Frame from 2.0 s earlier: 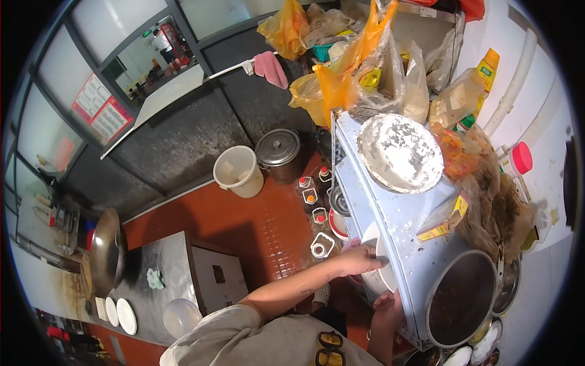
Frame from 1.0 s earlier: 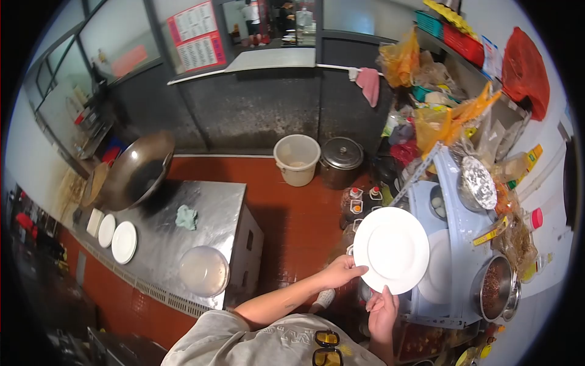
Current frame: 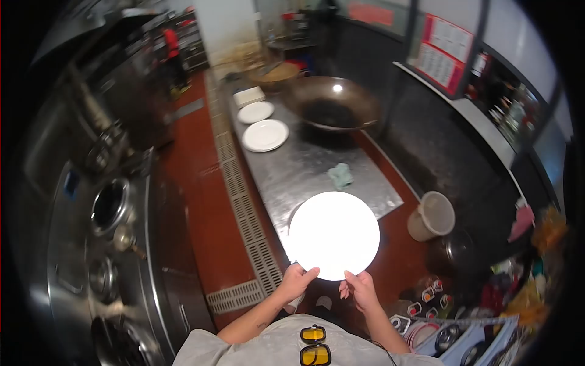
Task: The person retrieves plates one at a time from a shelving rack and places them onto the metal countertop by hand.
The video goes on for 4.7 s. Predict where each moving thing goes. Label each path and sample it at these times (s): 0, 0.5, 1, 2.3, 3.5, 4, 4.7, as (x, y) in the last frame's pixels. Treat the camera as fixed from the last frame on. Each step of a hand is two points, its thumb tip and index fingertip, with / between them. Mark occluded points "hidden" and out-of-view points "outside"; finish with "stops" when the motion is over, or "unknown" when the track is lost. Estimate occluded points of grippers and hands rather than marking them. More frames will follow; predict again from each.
white round plate: (335, 235) (255, 243) (207, 238) (232, 152) (258, 139) (264, 135) (267, 135)
left hand: (316, 270)/(321, 268) (246, 279)/(251, 278) (195, 271)/(203, 272) (214, 160)/(216, 165) (238, 139)/(236, 145) (241, 138)/(242, 141) (241, 154)/(238, 155)
right hand: (347, 273)/(344, 278) (272, 271)/(272, 276) (213, 263)/(216, 267) (231, 161)/(230, 168) (245, 144)/(240, 149) (244, 140)/(246, 144) (243, 167)/(239, 169)

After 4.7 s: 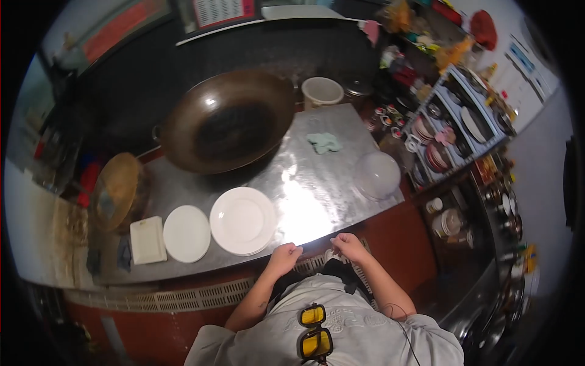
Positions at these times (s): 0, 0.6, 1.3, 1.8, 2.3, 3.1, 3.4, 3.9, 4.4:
left hand: (300, 250)/(295, 256) (376, 244)/(370, 248) (445, 245)/(442, 245) (467, 210)/(463, 210) (464, 164)/(461, 165) (470, 128)/(468, 128) (471, 124)/(469, 123) (473, 119)/(469, 119) (472, 119)/(469, 120)
right hand: (332, 240)/(333, 247) (398, 249)/(397, 251) (452, 253)/(451, 253) (467, 228)/(465, 228) (472, 175)/(469, 175) (482, 133)/(480, 133) (483, 134)/(480, 132) (485, 133)/(479, 129) (486, 129)/(480, 126)

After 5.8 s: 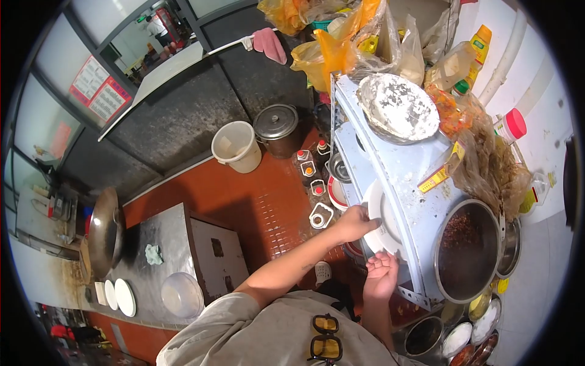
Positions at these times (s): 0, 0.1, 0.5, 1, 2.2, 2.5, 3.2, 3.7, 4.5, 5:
large white plate with logo: (388, 220) (388, 221) (389, 223) (378, 224) (180, 348) (174, 363) (144, 346) (141, 329) (147, 303) (147, 298)
left hand: (378, 223)/(374, 225) (376, 226)/(378, 226) (373, 233)/(380, 230) (354, 247)/(362, 244) outside outside (148, 363)/(150, 362) (138, 349)/(141, 347) (146, 328)/(151, 330) (153, 334)/(155, 331)
right hand: (395, 257)/(389, 252) (395, 258)/(387, 254) (390, 261)/(386, 258) (377, 270)/(374, 266) outside outside (148, 351)/(152, 352) (145, 340)/(150, 344) (150, 331)/(155, 327) (158, 337)/(160, 337)

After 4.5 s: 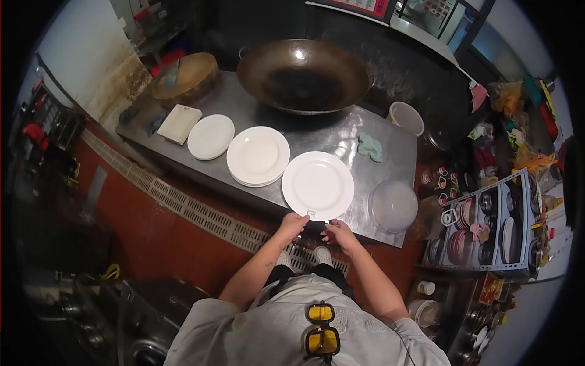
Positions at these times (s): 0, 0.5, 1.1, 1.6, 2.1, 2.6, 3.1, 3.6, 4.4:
left hand: (308, 217)/(306, 223) (312, 231)/(311, 228) (337, 253)/(337, 253) (386, 270)/(384, 273) (432, 291)/(428, 294) (449, 291)/(445, 292) (477, 266)/(475, 266) (489, 245)/(487, 246) (510, 235)/(505, 237)
right hand: (327, 225)/(328, 223) (339, 239)/(336, 240) (371, 264)/(368, 268) (402, 282)/(400, 283) (430, 305)/(427, 305) (442, 309)/(441, 308) (480, 278)/(479, 276) (502, 258)/(501, 256) (509, 253)/(507, 251)

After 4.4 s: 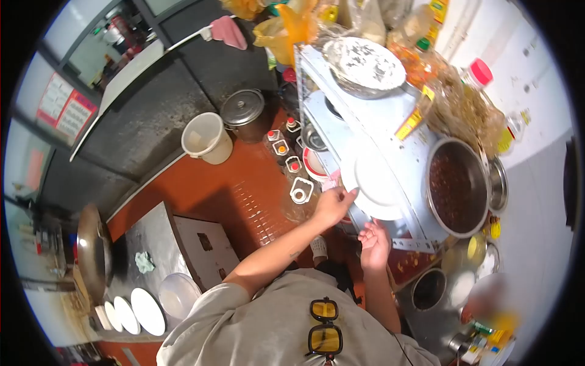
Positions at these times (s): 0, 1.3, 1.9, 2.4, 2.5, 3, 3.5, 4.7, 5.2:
large white plate with logo: (375, 181) (352, 178) (230, 238) (182, 308) (179, 316) (175, 344) (172, 339) (148, 312) (148, 312)
left hand: (355, 192)/(347, 204) (327, 205)/(335, 204) (226, 287)/(231, 278) (196, 343)/(199, 338) (196, 350)/(198, 345) outside/(190, 363) (183, 359)/(186, 357) (164, 343)/(164, 339) (162, 344)/(163, 339)
right hand: (376, 226)/(375, 218) (358, 221)/(349, 226) (253, 280)/(252, 283) (199, 333)/(206, 332) (194, 341)/(202, 339) (181, 354)/(190, 355) (175, 347)/(185, 349) (168, 345)/(172, 345) (177, 350)/(180, 350)

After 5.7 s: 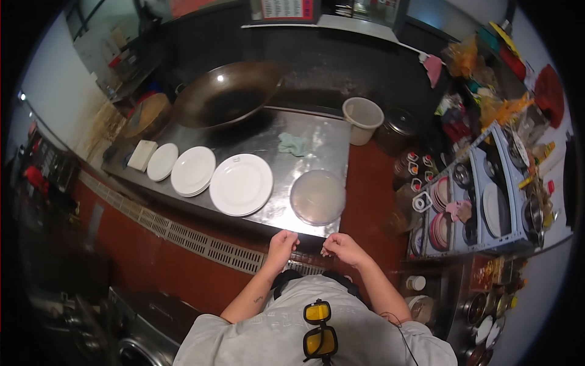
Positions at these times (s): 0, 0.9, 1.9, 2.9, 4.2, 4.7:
large white plate: (492, 210) (492, 210) (492, 210) (492, 210) (497, 211) (487, 185)
left hand: (295, 234)/(297, 241) (432, 269)/(431, 270) (462, 209)/(462, 209) (478, 206)/(477, 206) (493, 197)/(490, 198) (481, 183)/(479, 185)
right hand: (325, 244)/(325, 248) (438, 280)/(437, 280) (489, 231)/(485, 226) (498, 229)/(495, 222) (496, 216)/(493, 217) (489, 201)/(486, 201)

